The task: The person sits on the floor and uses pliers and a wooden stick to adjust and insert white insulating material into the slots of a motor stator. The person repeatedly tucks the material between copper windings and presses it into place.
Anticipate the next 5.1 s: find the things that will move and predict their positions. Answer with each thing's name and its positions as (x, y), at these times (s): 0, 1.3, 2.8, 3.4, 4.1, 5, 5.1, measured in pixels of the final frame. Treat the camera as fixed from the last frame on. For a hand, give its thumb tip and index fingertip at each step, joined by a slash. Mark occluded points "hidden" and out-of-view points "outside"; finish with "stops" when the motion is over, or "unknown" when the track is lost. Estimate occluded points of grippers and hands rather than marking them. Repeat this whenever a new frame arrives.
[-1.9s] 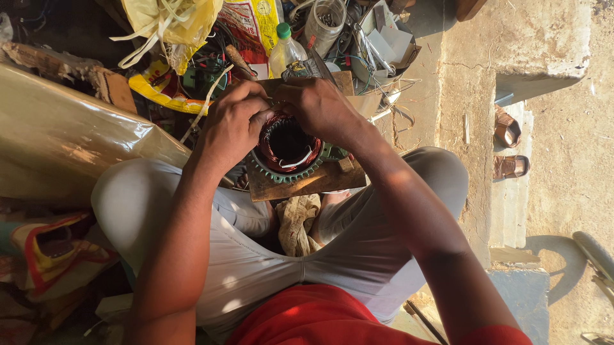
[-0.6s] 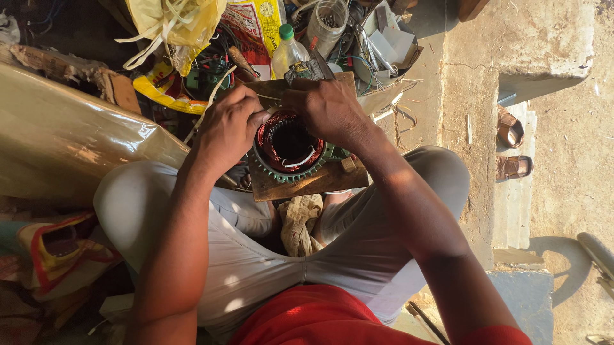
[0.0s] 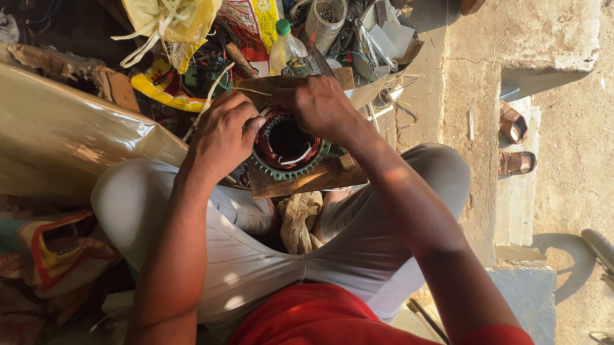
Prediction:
left hand: (262, 121)/(252, 118) (261, 123)/(249, 124) (265, 114)/(262, 110) (264, 120)/(248, 129) (264, 129)/(246, 145) (262, 137)/(247, 151) (261, 138)/(247, 153)
right hand: (289, 108)/(270, 98) (287, 110)/(269, 98) (297, 106)/(285, 96) (303, 110)/(301, 105) (295, 105)/(276, 91) (297, 107)/(286, 100) (298, 101)/(283, 88)

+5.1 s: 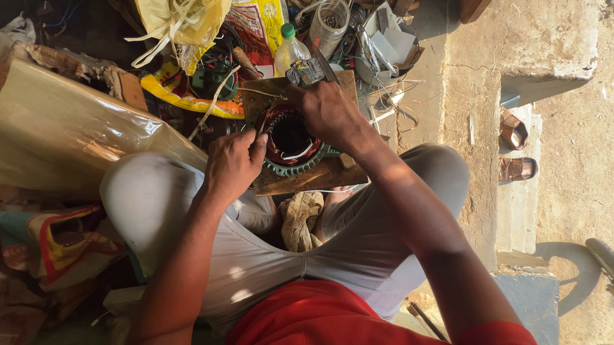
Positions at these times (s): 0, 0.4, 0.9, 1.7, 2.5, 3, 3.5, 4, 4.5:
green motor stator with copper windings: (291, 137) (289, 137) (289, 136) (288, 135) (289, 137) (290, 141) (290, 144) (292, 144) (283, 147)
tan insulating paper strip: (273, 104) (272, 104) (269, 105) (267, 108) (265, 115) (262, 127) (260, 131) (273, 134) (262, 138)
left hand: (265, 136)/(251, 151) (262, 137)/(246, 148) (261, 140)/(251, 157) (255, 135)/(242, 145) (263, 141)/(252, 145) (274, 159)/(267, 162) (283, 176)/(270, 144) (302, 197)/(280, 148) (303, 199)/(280, 147)
right hand: (302, 101)/(288, 88) (302, 103)/(298, 98) (298, 99)/(286, 85) (297, 99)/(294, 96) (297, 99)/(291, 92) (272, 117)/(246, 114) (266, 123)/(256, 121) (272, 124)/(261, 125) (261, 129)/(256, 123)

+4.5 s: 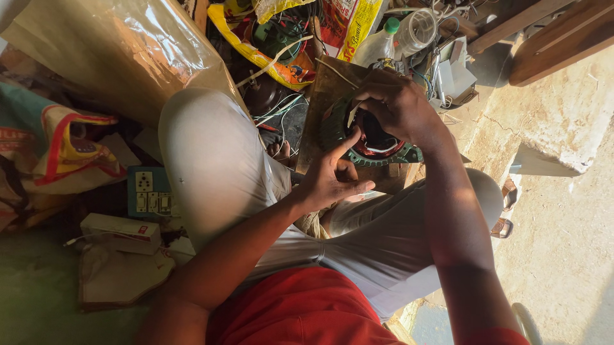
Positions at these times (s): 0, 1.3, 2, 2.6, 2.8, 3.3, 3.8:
tan insulating paper strip: (352, 115) (357, 110) (352, 105) (359, 99) (354, 98) (356, 101) (361, 104)
left hand: (369, 187)/(356, 130) (358, 120)/(351, 120) (348, 117)/(337, 122) (350, 110)/(335, 114) (352, 106)/(336, 115) (354, 112)/(330, 134) (355, 121)/(349, 131)
right hand: (359, 106)/(358, 99) (366, 107)/(356, 94) (365, 98)/(359, 95) (377, 101)/(363, 83) (376, 96)/(360, 86) stops

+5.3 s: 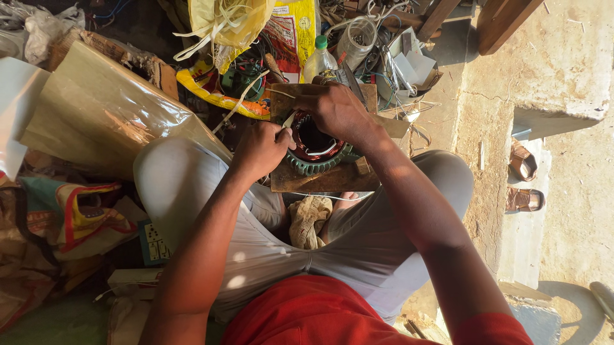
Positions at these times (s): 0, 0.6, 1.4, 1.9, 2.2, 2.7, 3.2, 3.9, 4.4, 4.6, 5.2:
tan insulating paper strip: (290, 118) (290, 119) (295, 108) (294, 110) (294, 106) (301, 105) (297, 104) (296, 105) (295, 109) (288, 108) (289, 107)
left hand: (291, 130)/(289, 144) (293, 134)/(291, 152) (289, 120)/(280, 135) (288, 129)/(276, 148) (287, 129)/(277, 148) (295, 122)/(278, 115) (291, 118)/(280, 118) (293, 121)/(285, 116) (298, 120)/(283, 124) (284, 122)/(271, 130) (286, 123)/(271, 135)
right hand: (308, 112)/(293, 105) (309, 113)/(289, 105) (318, 103)/(311, 93) (316, 104)/(311, 98) (322, 104)/(326, 102) (319, 103)/(313, 94) (316, 104)/(297, 81) (308, 104)/(288, 90) (310, 107)/(292, 90) (305, 100)/(291, 87) (309, 97)/(296, 90)

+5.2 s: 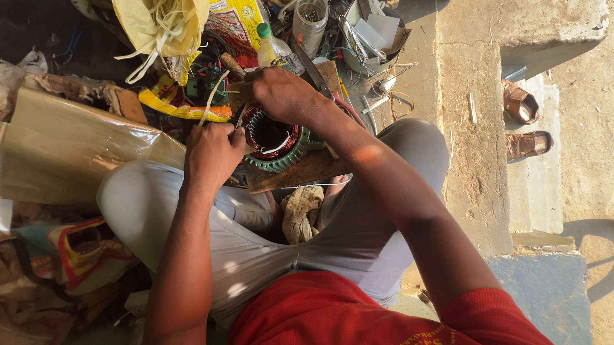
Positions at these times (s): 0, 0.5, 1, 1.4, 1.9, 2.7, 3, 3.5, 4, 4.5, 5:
green motor stator with copper windings: (271, 133) (271, 132) (269, 130) (268, 128) (270, 134) (270, 136) (270, 137) (272, 139) (263, 140) (261, 147) (258, 147)
tan insulating paper strip: (243, 111) (247, 103) (246, 99) (238, 109) (240, 108) (237, 128) (238, 115) (243, 128) (251, 100) (256, 100) (256, 110)
left hand: (243, 129)/(231, 145) (230, 132)/(253, 117) (223, 138)/(240, 111) (223, 158)/(230, 136) (234, 155)/(235, 113) (241, 153)/(234, 115) (237, 156)/(234, 126) (244, 152)/(241, 113) (238, 157)/(234, 112) (237, 141)/(237, 133) (234, 177)/(238, 145)
right hand: (263, 96)/(248, 91) (264, 98)/(240, 85) (263, 101)/(234, 83) (253, 104)/(236, 77) (246, 116)/(233, 88) (243, 124)/(236, 99) (251, 126)/(228, 90) (244, 124)/(227, 91) (259, 122)/(251, 105) (256, 131)/(257, 102) (266, 143)/(252, 125)

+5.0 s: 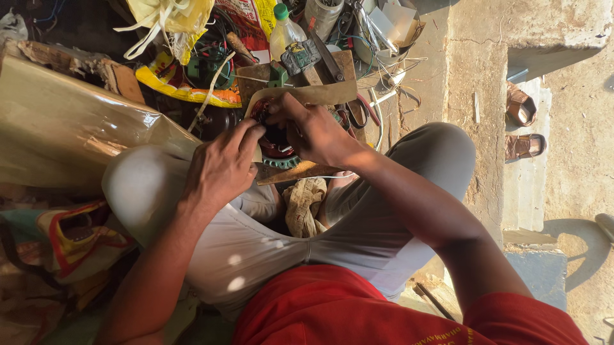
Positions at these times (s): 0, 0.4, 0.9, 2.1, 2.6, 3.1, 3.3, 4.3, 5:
green motor stator with copper windings: (278, 132) (283, 115) (285, 116) (284, 109) (283, 109) (279, 116) stops
tan insulating paper strip: (278, 92) (281, 88) (285, 86) (282, 78) (277, 84) (272, 90) (274, 93) (277, 87) (276, 86)
left hand: (249, 162)/(257, 128) (252, 158)/(264, 117) (252, 154)/(253, 128) (251, 138)/(257, 134) (252, 141)/(255, 135) (253, 145)/(260, 136) (261, 138)/(245, 109) (264, 126)/(247, 145) (262, 161)/(257, 139)
right hand: (287, 128)/(274, 108) (274, 175)/(270, 130) (272, 166)/(274, 134) (312, 89)/(314, 82) (280, 146)/(281, 130) (279, 159)/(272, 148) (282, 161)/(273, 148) (282, 152)/(281, 149) (299, 163)/(287, 137)

